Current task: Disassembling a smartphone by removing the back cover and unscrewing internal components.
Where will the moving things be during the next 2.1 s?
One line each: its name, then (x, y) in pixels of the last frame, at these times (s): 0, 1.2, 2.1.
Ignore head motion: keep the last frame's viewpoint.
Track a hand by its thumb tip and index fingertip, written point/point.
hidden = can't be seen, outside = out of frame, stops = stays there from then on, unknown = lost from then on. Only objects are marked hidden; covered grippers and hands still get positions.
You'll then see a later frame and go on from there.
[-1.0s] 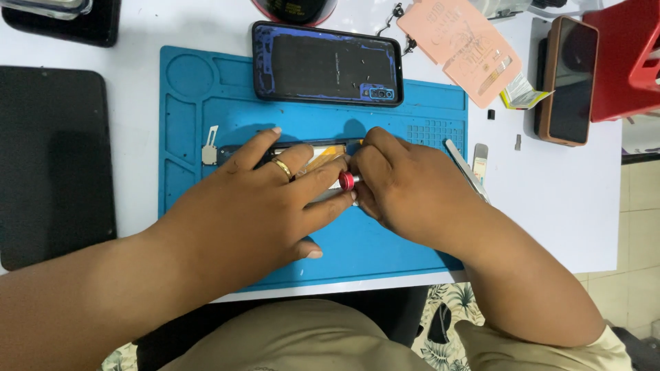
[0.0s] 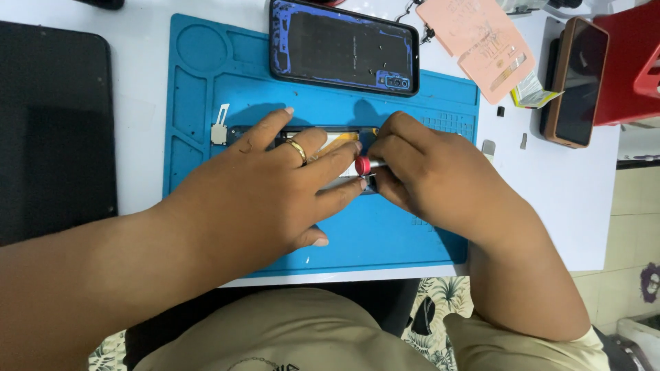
silver screwdriver with red cap: (371, 164) (373, 157) (463, 67)
right hand: (380, 169)/(374, 156) (387, 163)/(389, 156) (415, 67)/(447, 70)

